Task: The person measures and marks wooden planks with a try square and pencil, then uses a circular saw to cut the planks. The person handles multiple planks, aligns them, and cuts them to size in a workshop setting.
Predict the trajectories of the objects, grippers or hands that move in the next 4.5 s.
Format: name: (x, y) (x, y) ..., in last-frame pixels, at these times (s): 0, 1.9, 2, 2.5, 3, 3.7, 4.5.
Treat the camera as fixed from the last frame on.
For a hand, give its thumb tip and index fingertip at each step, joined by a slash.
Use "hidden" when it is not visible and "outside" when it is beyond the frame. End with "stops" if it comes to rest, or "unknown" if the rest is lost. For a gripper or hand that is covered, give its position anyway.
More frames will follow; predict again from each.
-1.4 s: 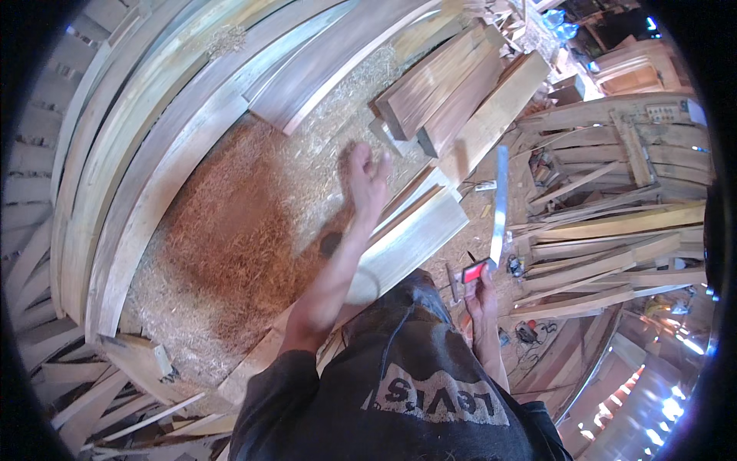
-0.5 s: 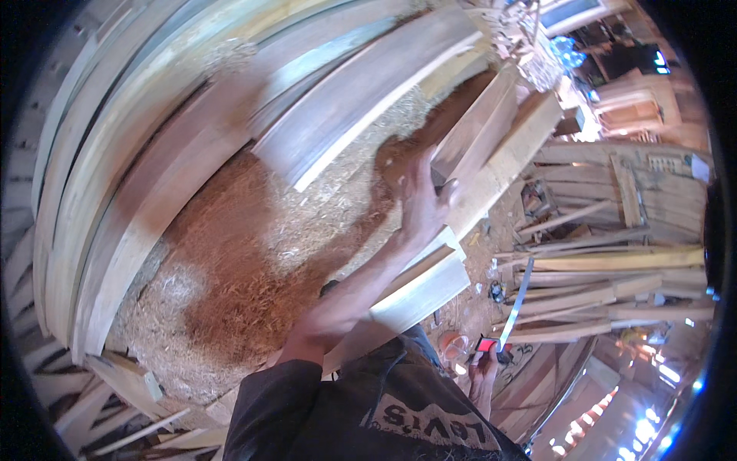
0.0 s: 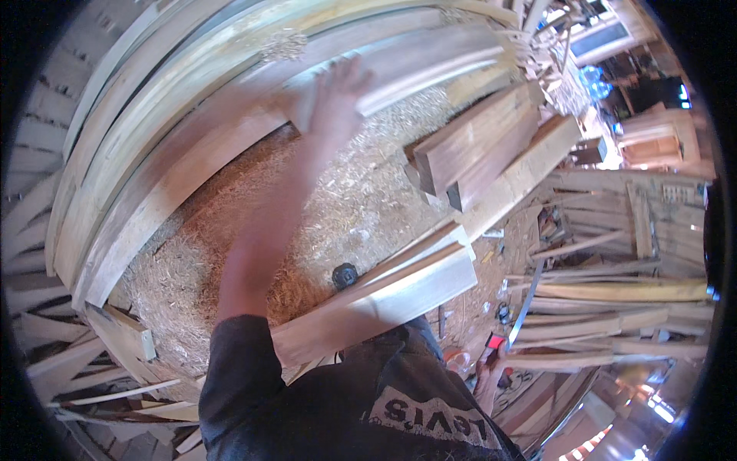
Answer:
try square with red handle: (518, 319) (493, 311) (494, 310) (511, 307) (518, 312) (454, 255) (535, 261)
dark pencil: hidden (467, 327) (468, 326) (487, 320) (492, 325) hidden hidden
short pale wooden plank: (380, 304) (378, 291) (380, 288) (364, 282) stops
left hand: (363, 111)/(374, 70) (407, 303)/(412, 271) (416, 279)/(402, 245) (320, 126)/(320, 88) (436, 166)/(395, 131) (455, 280)/(459, 238) (469, 248)/(461, 235)
right hand: (505, 342)/(504, 337) (472, 338)/(474, 334) (473, 337)/(474, 333) (491, 332)/(490, 325) (494, 336)/(493, 331) (454, 286)/(450, 277) (503, 294)/(498, 288)

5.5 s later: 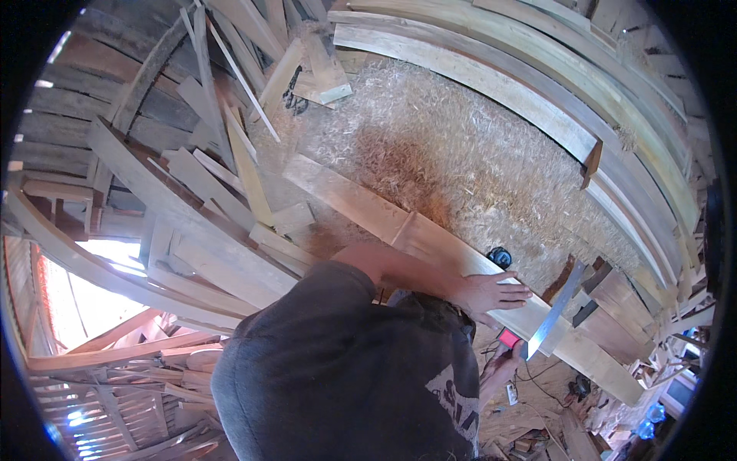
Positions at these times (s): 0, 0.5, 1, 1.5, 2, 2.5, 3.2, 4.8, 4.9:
try square with red handle: (546, 324) (551, 322) (544, 324) (539, 314) (531, 296) (542, 321) stops
dark pencil: hidden hidden hidden hidden (496, 343) (512, 352) (511, 345) (524, 366) (514, 354)
left hand: (492, 331)/(524, 301) (497, 348)/(532, 342) (493, 348)/(528, 342) (490, 340)/(522, 334) (472, 328)/(510, 320) (493, 333)/(530, 329) (496, 333)/(532, 329) (497, 340)/(533, 336) (498, 337)/(533, 335)
right hand: (526, 339)/(525, 335) (526, 343)/(526, 336) (523, 352)/(523, 345) (514, 342)/(515, 338) (502, 333)/(501, 327) (521, 343)/(521, 335) (522, 337)/(521, 329) (516, 362)/(519, 362) (517, 347)/(518, 343)

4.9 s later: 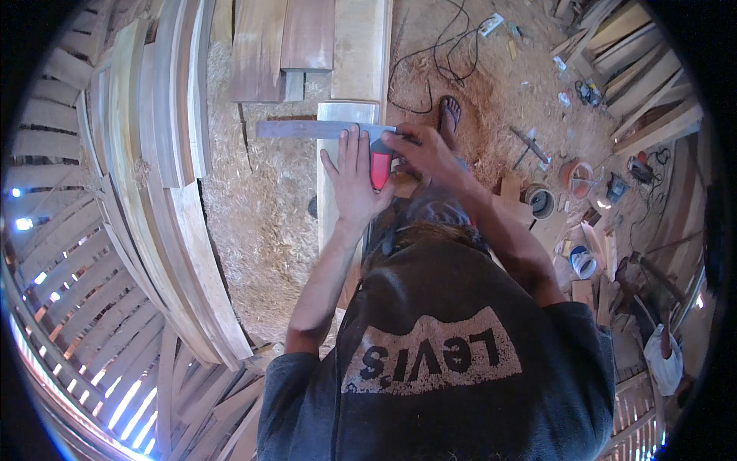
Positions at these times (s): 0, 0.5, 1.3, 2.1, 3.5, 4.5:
try square with red handle: (342, 133) (344, 147) (343, 152) (344, 151) (339, 151) (341, 161)
dark pencil: (405, 137) (395, 166) (395, 171) (395, 170) (335, 125) (398, 175)
left hand: (393, 176)/(366, 134) (387, 189)/(363, 151) (387, 193)/(363, 156) (387, 195)/(364, 156) (389, 194)/(368, 154) (386, 203)/(363, 165)
right hand: (392, 147)/(391, 138) (377, 170)/(378, 165) (378, 178)/(380, 169) (378, 176)/(380, 171) (334, 133)/(340, 128) (374, 181)/(375, 173)

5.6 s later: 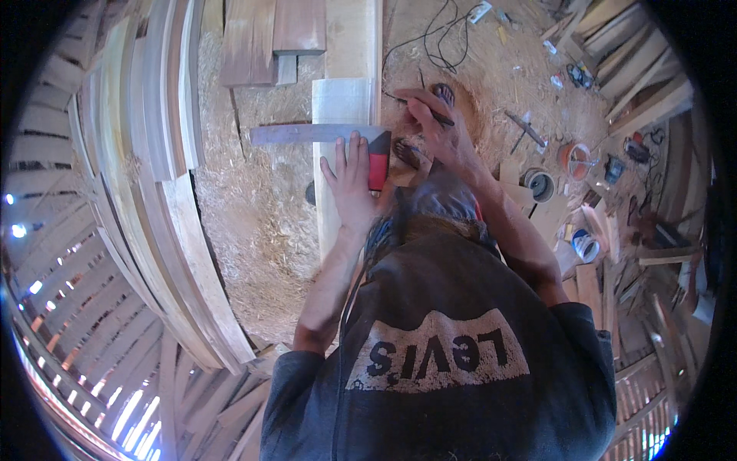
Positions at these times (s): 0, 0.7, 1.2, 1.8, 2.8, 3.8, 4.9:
try square with red handle: (336, 135) (333, 133) (342, 140) (352, 242) (348, 258) stops
dark pencil: (424, 109) (344, 112) (411, 142) (307, 141) (324, 282) (333, 280) (279, 283)
left hand: (390, 178)/(362, 139) (401, 181)/(376, 142) (400, 188)/(377, 159) (386, 241)/(386, 243) (365, 252)/(371, 247) stops
right hand: (406, 109)/(398, 104) (330, 121)/(332, 117) (383, 165)/(382, 154) (300, 172)/(317, 173) (347, 280)/(344, 278) (355, 278)/(352, 277) (300, 284)/(298, 279)

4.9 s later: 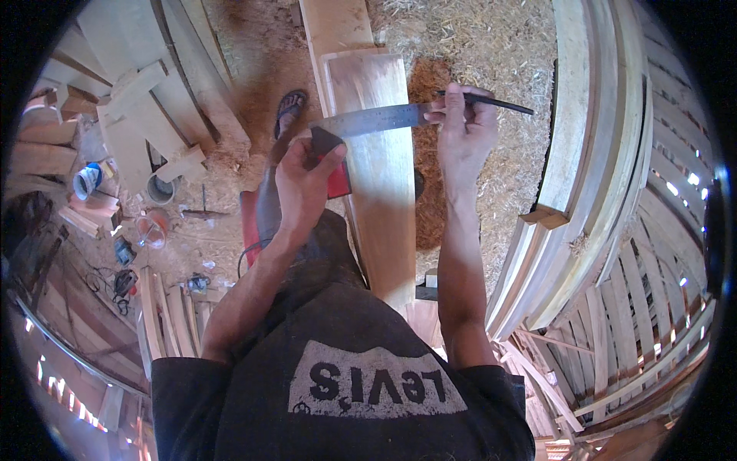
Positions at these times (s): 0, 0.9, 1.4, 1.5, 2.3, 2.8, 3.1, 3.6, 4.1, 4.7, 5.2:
try square with red handle: (368, 122) (372, 117) (372, 116) (373, 117) (364, 92) (364, 94) (364, 94) (366, 95) (368, 98) (367, 92) (460, 258)
dark pencil: (486, 101) (394, 95) (403, 97) (390, 99) (466, 80) (439, 75) (425, 79) (391, 71) (394, 79) (384, 68) (424, 283)
left hand: (340, 148)/(331, 147) (342, 143)/(332, 146) (341, 144)/(329, 145) (341, 144)/(330, 144) (336, 116)/(325, 119) (336, 119)/(327, 118) (335, 118)/(325, 120) (338, 120)/(327, 118) (338, 122)/(327, 124) (329, 122)/(323, 119) (403, 259)/(408, 237)
right hand: (451, 88)/(451, 90) (355, 101)/(360, 98) (373, 100)/(381, 100) (363, 102)/(371, 100) (430, 72)/(432, 70) (400, 73)/(404, 71) (385, 78)/(390, 76) (351, 77)/(356, 72) (368, 77)/(375, 77) (357, 78)/(363, 75) (425, 269)/(441, 251)

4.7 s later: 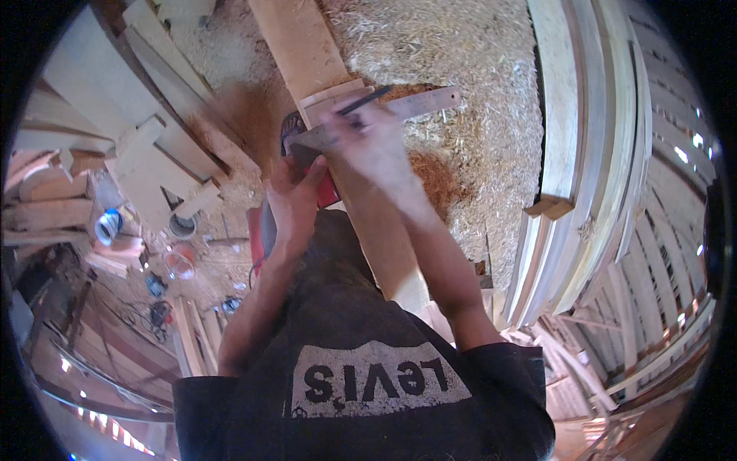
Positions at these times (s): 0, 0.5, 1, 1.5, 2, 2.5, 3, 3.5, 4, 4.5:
try square with red handle: (351, 124) (458, 269) (458, 347) (393, 362) (387, 380) (442, 358) (510, 277) (529, 202) (537, 226) (540, 204)
dark pencil: (359, 104) (428, 295) (430, 353) (376, 359) (373, 377) (415, 360) (464, 289) hidden hidden hidden
short pale wooden plank: (371, 202) (371, 202) (366, 208) (379, 243) (545, 280) stops
left hand: (321, 161)/(316, 157) (403, 279)/(408, 256) (356, 244)/(417, 244) (355, 262)/(418, 271) (530, 277)/(549, 295) (525, 218)/(543, 221) outside outside unknown
right hand: (336, 119)/(342, 114) (426, 283)/(440, 264) (426, 344)/(437, 342) (383, 347)/(385, 351) (382, 364)/(383, 366) (421, 347)/(429, 344) (485, 271)/(478, 259) (455, 192)/(472, 182) (470, 213)/(486, 204) (469, 184)/(488, 174)

